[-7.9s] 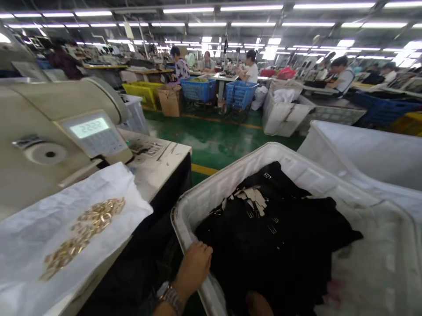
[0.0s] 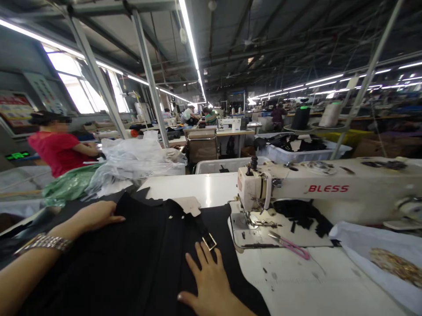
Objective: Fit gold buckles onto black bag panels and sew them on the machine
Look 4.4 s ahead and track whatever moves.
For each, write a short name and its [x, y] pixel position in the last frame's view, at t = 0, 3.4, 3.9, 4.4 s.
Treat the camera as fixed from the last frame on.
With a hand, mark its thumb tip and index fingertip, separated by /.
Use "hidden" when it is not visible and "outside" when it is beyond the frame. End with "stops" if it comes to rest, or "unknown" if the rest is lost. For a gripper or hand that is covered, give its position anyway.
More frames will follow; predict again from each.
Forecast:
stack of black bag panels: [132, 255] [101, 235] stops
single black bag panel: hidden [208, 271] [213, 267] [215, 262]
right hand: [177, 294]/[187, 253] outside/[245, 275] [261, 308]/[248, 276] [261, 310]/[249, 280]

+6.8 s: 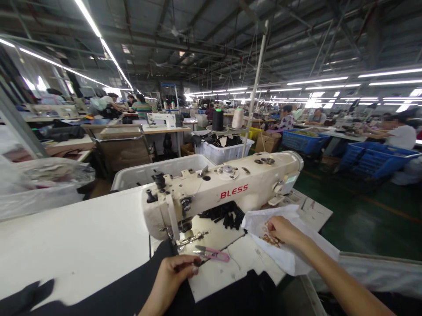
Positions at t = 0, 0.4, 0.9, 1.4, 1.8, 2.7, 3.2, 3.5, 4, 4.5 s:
small black strap tab: [200, 261] [190, 263] [182, 254] [184, 256] [184, 258] [185, 257] [185, 265] [185, 264] [184, 256] [184, 259]
gold buckle: hidden [264, 228] [186, 252] [189, 256] [189, 257] [189, 257] [186, 260] stops
left hand: [197, 267]/[200, 262] [194, 271]/[196, 266] [183, 257]/[188, 257] [183, 257]/[186, 257] [182, 257]/[187, 258] [183, 260]/[186, 262] [182, 266]/[184, 265] [186, 272]/[182, 262] [183, 260]/[175, 260] [184, 260]/[177, 263]
right hand: [266, 230]/[271, 233] [269, 229]/[271, 233] [182, 254]/[190, 256] [188, 257]/[192, 257] [188, 259]/[192, 260] [188, 257]/[190, 257] [187, 258]/[189, 258] [185, 263]/[190, 263] [186, 261]/[187, 256] [186, 261]/[187, 263]

